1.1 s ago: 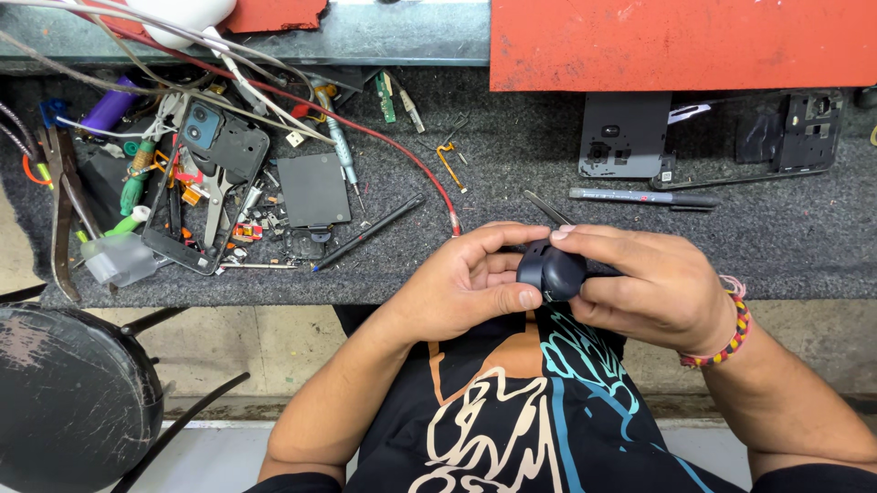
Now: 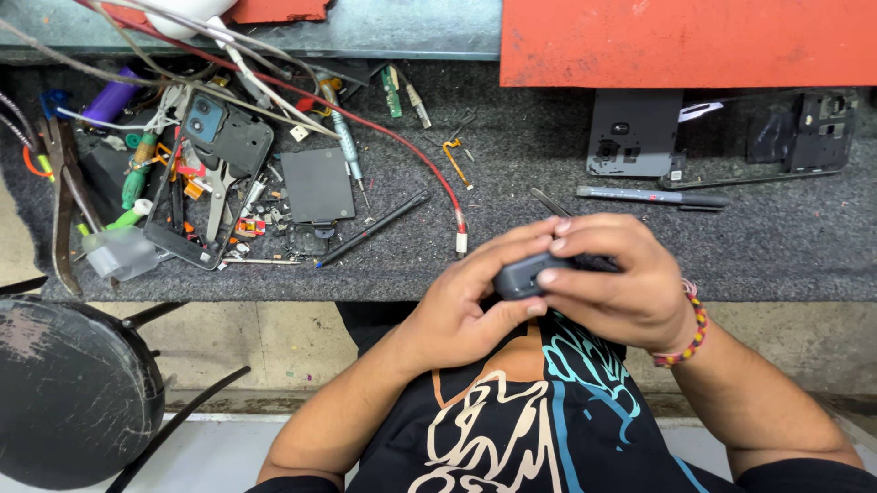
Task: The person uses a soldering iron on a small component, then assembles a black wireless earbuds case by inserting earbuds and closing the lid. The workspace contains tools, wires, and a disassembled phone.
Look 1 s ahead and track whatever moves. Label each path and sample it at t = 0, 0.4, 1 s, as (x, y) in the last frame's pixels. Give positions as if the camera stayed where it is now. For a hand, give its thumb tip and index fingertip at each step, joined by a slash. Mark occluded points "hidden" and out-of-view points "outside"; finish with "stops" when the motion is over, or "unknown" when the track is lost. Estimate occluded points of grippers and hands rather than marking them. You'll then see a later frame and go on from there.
black wireless earbuds case: (532, 275) (547, 278) (530, 245)
left hand: (542, 305)/(551, 237) (543, 308)/(542, 241) (519, 276)/(513, 208)
right hand: (546, 295)/(546, 275) (558, 299)/(571, 247) (530, 301)/(556, 237)

